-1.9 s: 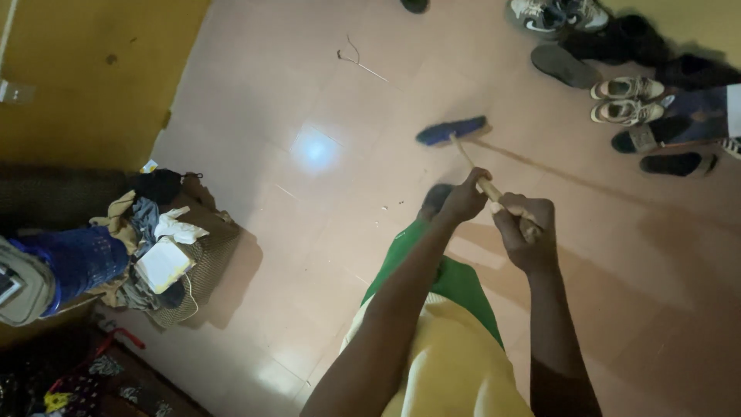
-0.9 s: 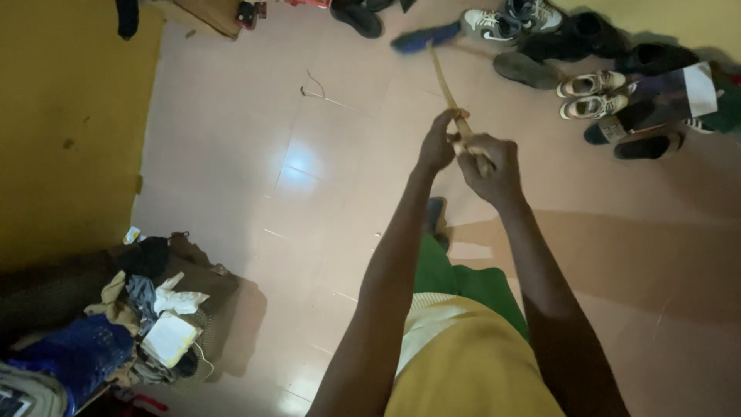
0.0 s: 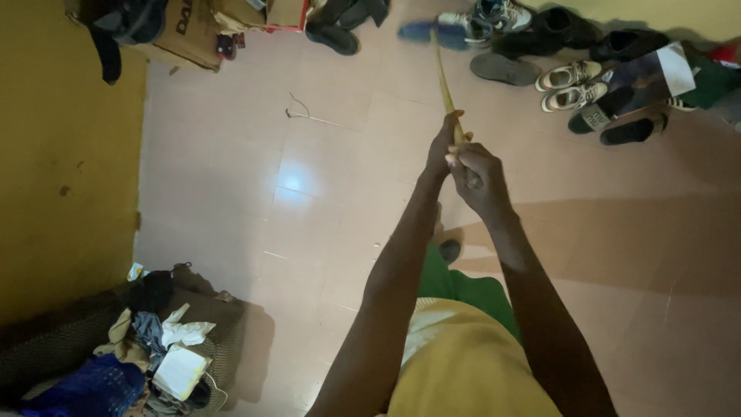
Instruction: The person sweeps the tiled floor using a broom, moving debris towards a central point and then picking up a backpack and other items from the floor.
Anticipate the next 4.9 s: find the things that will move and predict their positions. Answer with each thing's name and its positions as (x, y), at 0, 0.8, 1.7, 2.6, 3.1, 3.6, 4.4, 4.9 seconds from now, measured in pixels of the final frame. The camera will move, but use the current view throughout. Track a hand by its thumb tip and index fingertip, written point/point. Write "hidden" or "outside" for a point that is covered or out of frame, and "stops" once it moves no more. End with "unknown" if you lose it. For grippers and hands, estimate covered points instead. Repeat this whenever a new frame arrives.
blue broom with wooden handle: (447, 95) (442, 145) (516, 158) (580, 214) (619, 228) (665, 256) (606, 293) (641, 258)
left hand: (469, 137)/(459, 111) (464, 164)/(461, 156) (520, 187)/(523, 173) (562, 214)/(563, 206) (601, 246)/(600, 228) (632, 252)/(637, 241) (610, 304)/(605, 280) (639, 246)/(633, 233)
right hand: (449, 159)/(453, 155) (496, 208)/(495, 217) (560, 229)/(561, 243) (691, 305)/(692, 314) (681, 303)/(680, 305) outside (653, 372)/(658, 375) (729, 348)/(735, 359)

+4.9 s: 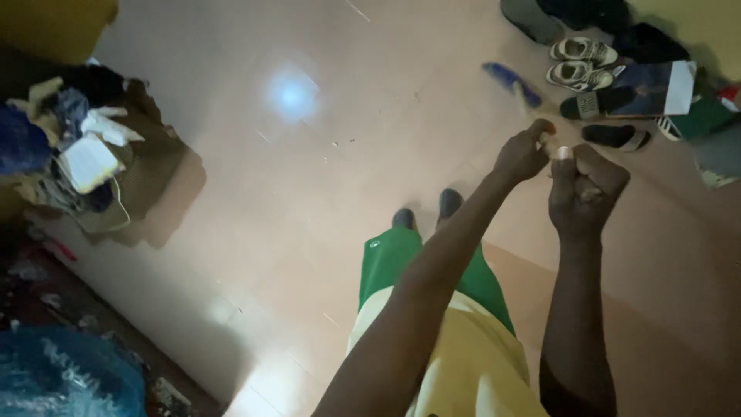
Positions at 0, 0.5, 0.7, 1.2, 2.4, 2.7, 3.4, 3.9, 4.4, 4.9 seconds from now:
blue broom with wooden handle: (533, 118) (506, 161) (510, 135) (454, 93) (386, 168) (373, 196) (257, 221) (255, 246) (167, 239) (211, 269)
left hand: (545, 152)/(546, 136) (545, 193)/(544, 182) (544, 167)/(536, 154) (484, 129)/(480, 114) (427, 174)/(421, 166) (417, 185)/(410, 181) (315, 220)/(310, 209) (318, 225)/(314, 215) (225, 221)/(217, 217) (267, 239)/(257, 236)
right hand: (554, 155)/(556, 184) (588, 162)/(574, 189) (568, 141)/(564, 176) (486, 133)/(497, 146) (422, 198)/(445, 205) (393, 212)/(414, 226) (263, 267)/(279, 266) (220, 280)/(241, 289) (163, 269)/(186, 266) (185, 296)/(202, 294)

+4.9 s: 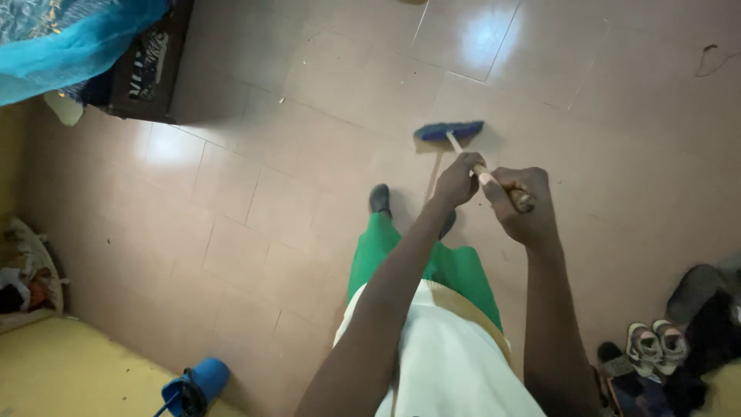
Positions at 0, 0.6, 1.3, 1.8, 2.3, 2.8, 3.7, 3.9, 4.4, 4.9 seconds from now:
blue broom with wooden handle: (460, 151) (372, 72) (319, 84) (270, 55) (245, 1) (238, 19) outside outside outside outside
left hand: (480, 177)/(481, 165) (419, 106)/(417, 95) (371, 125)/(374, 115) (345, 92)/(341, 83) (309, 42)/(304, 23) (309, 62)/(314, 59) outside (232, 12)/(233, 5) outside (204, 26)/(205, 19)
right hand: (486, 181)/(493, 200) (375, 91)/(383, 120) (295, 88)/(307, 113) (209, 31)/(228, 66) (224, 2)/(241, 23) outside outside outside outside outside

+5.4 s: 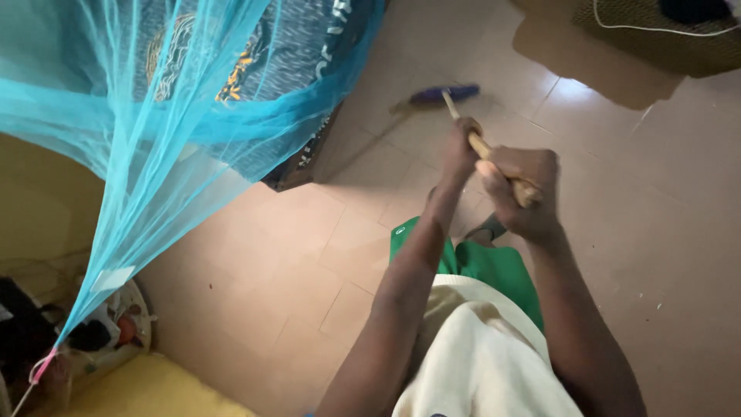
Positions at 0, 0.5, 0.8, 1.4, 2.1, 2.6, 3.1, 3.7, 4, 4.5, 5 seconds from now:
blue broom with wooden handle: (456, 116) (379, 105) (352, 144) (343, 221) (407, 268) (300, 236) (367, 233) (358, 161) (374, 182) (401, 252) (446, 220)
left hand: (484, 138)/(479, 132) (411, 135)/(405, 127) (393, 161)/(390, 156) (381, 221)/(377, 217) (445, 257)/(440, 251) (351, 235)/(347, 231) (422, 252)/(418, 244) (402, 184)/(400, 177) (412, 212)/(411, 203) (429, 257)/(429, 252) (457, 219)/(460, 222)
right hand: (482, 163)/(497, 184) (387, 166)/(379, 165) (369, 194)/(365, 198) (371, 267)/(381, 271) (424, 358)/(437, 363) (318, 313)/(331, 316) (362, 297)/(372, 310) (345, 242)/(356, 252) (370, 258)/(373, 251) (396, 367)/(397, 361) (434, 317)/(443, 328)

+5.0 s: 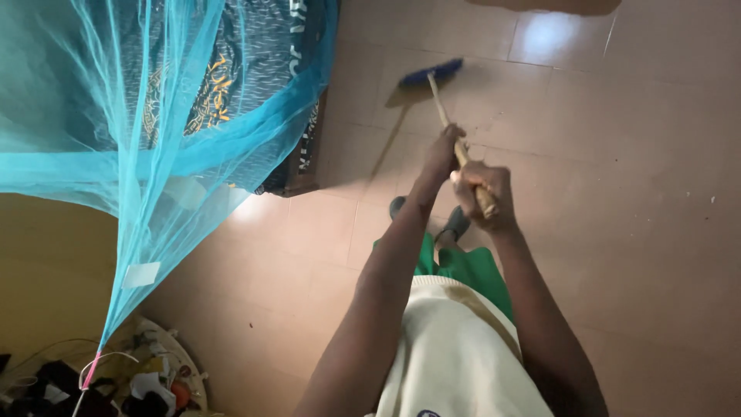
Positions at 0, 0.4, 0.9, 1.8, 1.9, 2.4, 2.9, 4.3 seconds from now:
blue broom with wooden handle: (443, 116) (481, 179) (533, 111) (538, 175) (544, 160) (483, 157) (471, 238) (615, 303)
left hand: (460, 135)/(464, 138) (497, 207)/(499, 199) (547, 144)/(553, 134) (540, 196)/(547, 190) (541, 185)/(550, 177) (487, 188)/(491, 177) (486, 239)/(487, 235) (607, 290)/(608, 281)
right hand: (455, 180)/(470, 193) (518, 226)/(525, 239) (582, 159)/(580, 181) (623, 211)/(615, 230) (634, 204)/(622, 224) (527, 220)/(533, 230) (514, 303)/(520, 314) outside

